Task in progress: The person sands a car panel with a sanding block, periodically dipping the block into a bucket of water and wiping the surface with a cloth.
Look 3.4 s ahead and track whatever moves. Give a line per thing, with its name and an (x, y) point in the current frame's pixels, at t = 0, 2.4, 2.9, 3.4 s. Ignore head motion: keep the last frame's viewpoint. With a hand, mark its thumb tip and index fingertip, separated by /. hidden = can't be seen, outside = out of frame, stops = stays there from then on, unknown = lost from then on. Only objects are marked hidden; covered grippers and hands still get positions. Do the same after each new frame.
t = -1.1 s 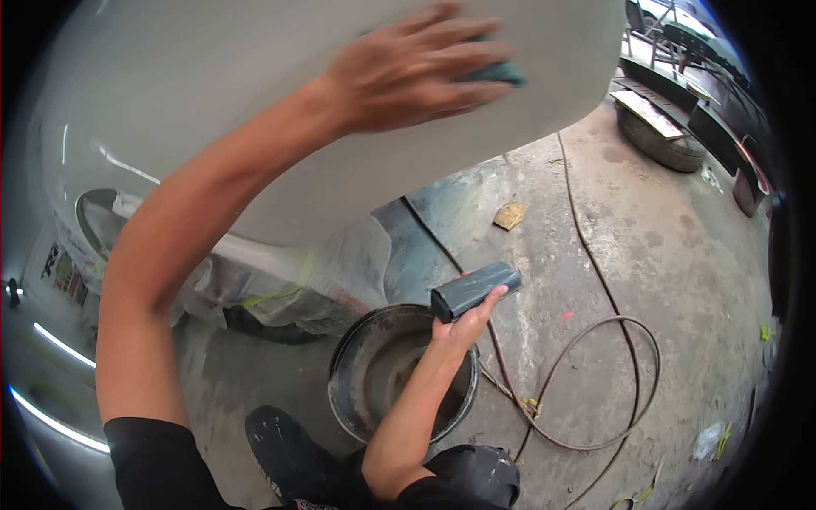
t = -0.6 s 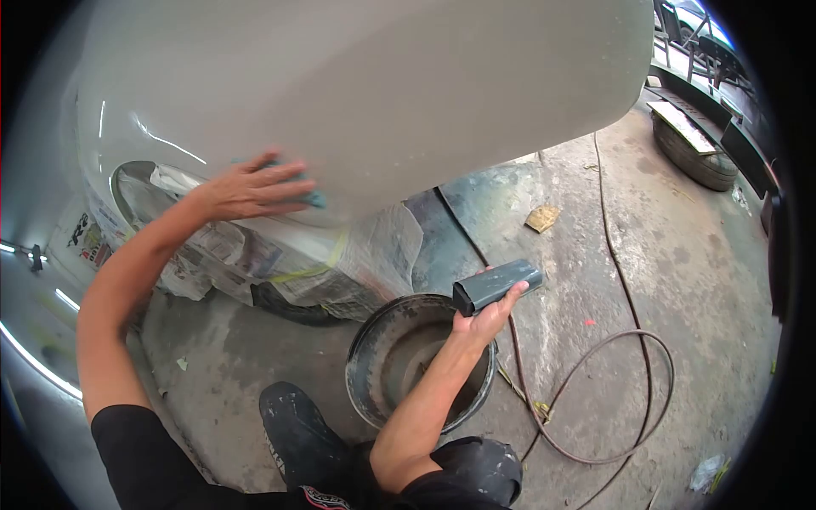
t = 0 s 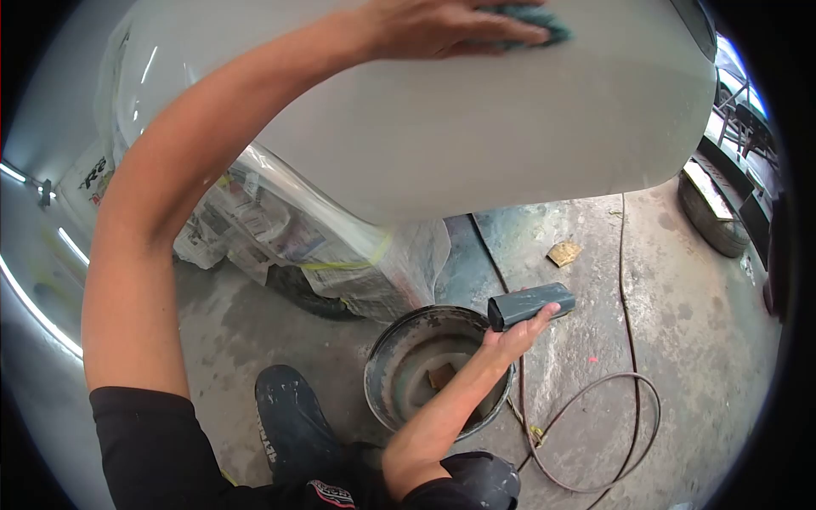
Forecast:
black sanding block: (530, 305) hidden hidden (359, 190)

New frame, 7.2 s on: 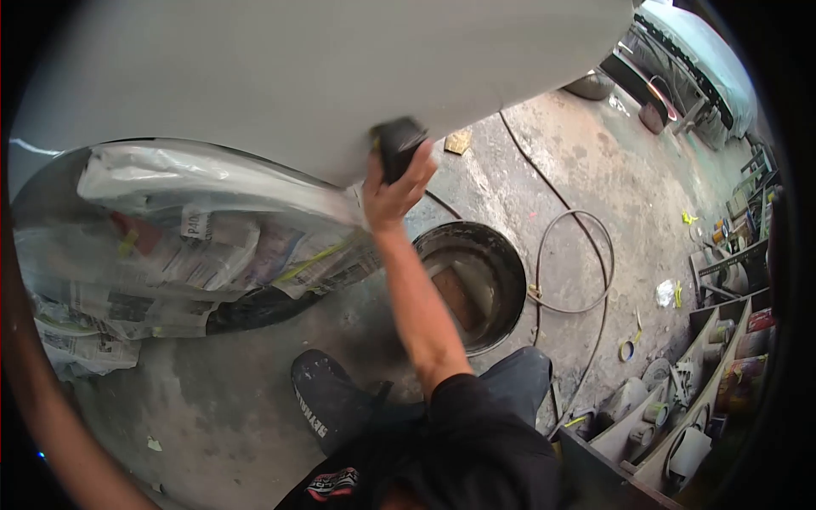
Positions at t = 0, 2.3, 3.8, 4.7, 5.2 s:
black sanding block: (399, 147) (344, 122) (511, 28) (518, 19) (411, 81)
right hand: (384, 147)/(439, 136) (370, 142)/(366, 127) (444, 37)/(523, 26) (453, 21)/(535, 15) (383, 96)/(452, 75)

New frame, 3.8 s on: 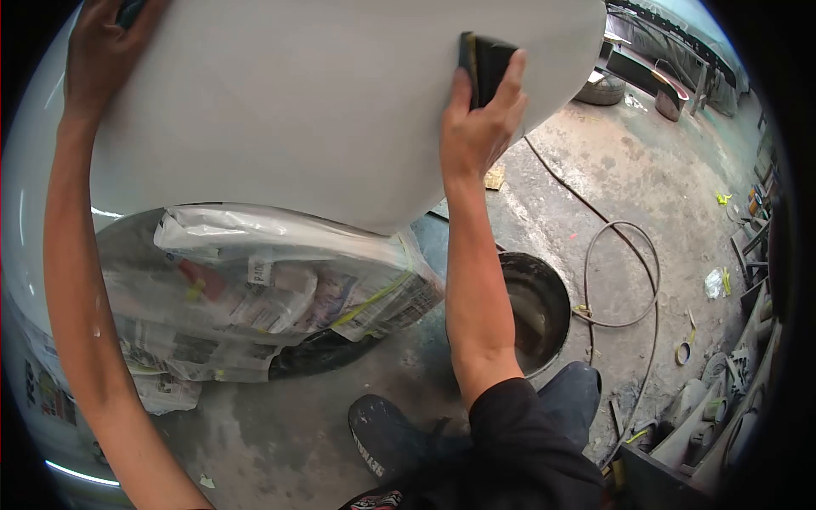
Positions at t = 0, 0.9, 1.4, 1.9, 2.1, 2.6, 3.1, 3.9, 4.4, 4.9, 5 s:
teal cloth: (130, 11) outside outside (131, 3) hidden hidden hidden hidden hidden hidden hidden
black sanding block: (488, 70) (493, 60) (421, 137) (417, 173) (511, 112) (518, 125) (535, 87) hidden hidden (381, 143) (369, 166)
right hand: (439, 93)/(497, 65) (442, 77)/(504, 52) (403, 153)/(451, 125) (407, 171)/(456, 150) (482, 117)/(533, 108) (483, 130)/(535, 125) (491, 94)/(543, 91) unknown

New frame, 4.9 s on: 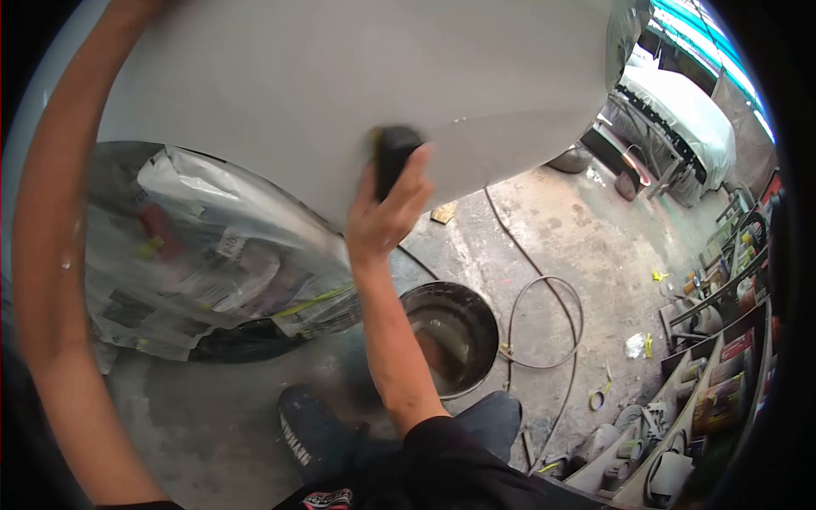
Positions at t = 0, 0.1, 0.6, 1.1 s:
black sanding block: (396, 158) (377, 175) (373, 166) (302, 124)
right hand: (378, 161)/(429, 145) (361, 181)/(408, 161) (374, 175)/(373, 150) (318, 147)/(295, 108)

